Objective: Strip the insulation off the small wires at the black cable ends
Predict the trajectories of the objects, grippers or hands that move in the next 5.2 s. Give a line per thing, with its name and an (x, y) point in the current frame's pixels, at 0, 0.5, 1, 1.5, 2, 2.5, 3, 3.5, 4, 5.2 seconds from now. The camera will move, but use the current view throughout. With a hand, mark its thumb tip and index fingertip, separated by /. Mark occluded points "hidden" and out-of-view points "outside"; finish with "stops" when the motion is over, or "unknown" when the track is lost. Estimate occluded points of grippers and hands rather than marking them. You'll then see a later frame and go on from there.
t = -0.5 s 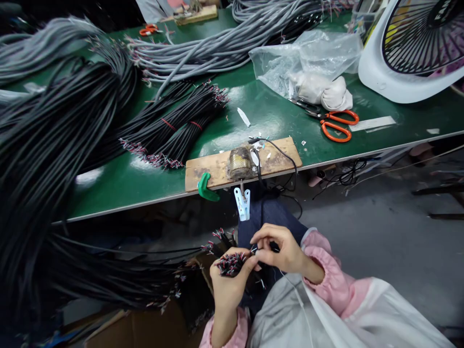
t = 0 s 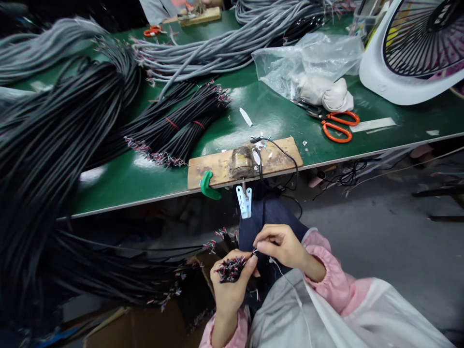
bundle of black cables with colored wire ends: (231, 269) (236, 266) (235, 265) (234, 264) (242, 269) (242, 263) (229, 264) (230, 266) (231, 264) (219, 242)
left hand: (256, 255)/(254, 260) (261, 253)/(259, 260) (260, 252)/(257, 258) (259, 250)/(257, 258) (264, 252)/(263, 260) (261, 248)/(260, 255) (251, 248)/(252, 255) (255, 252)/(252, 257) (255, 251)/(252, 257) (248, 235)/(248, 244)
right hand: (254, 243)/(255, 249) (259, 248)/(261, 253) (255, 244)/(256, 251) (254, 243)/(257, 250) (263, 223)/(271, 239) (259, 229)/(264, 245) (254, 242)/(254, 253) (257, 245)/(253, 249) (264, 242)/(255, 241) (252, 220)/(253, 223)

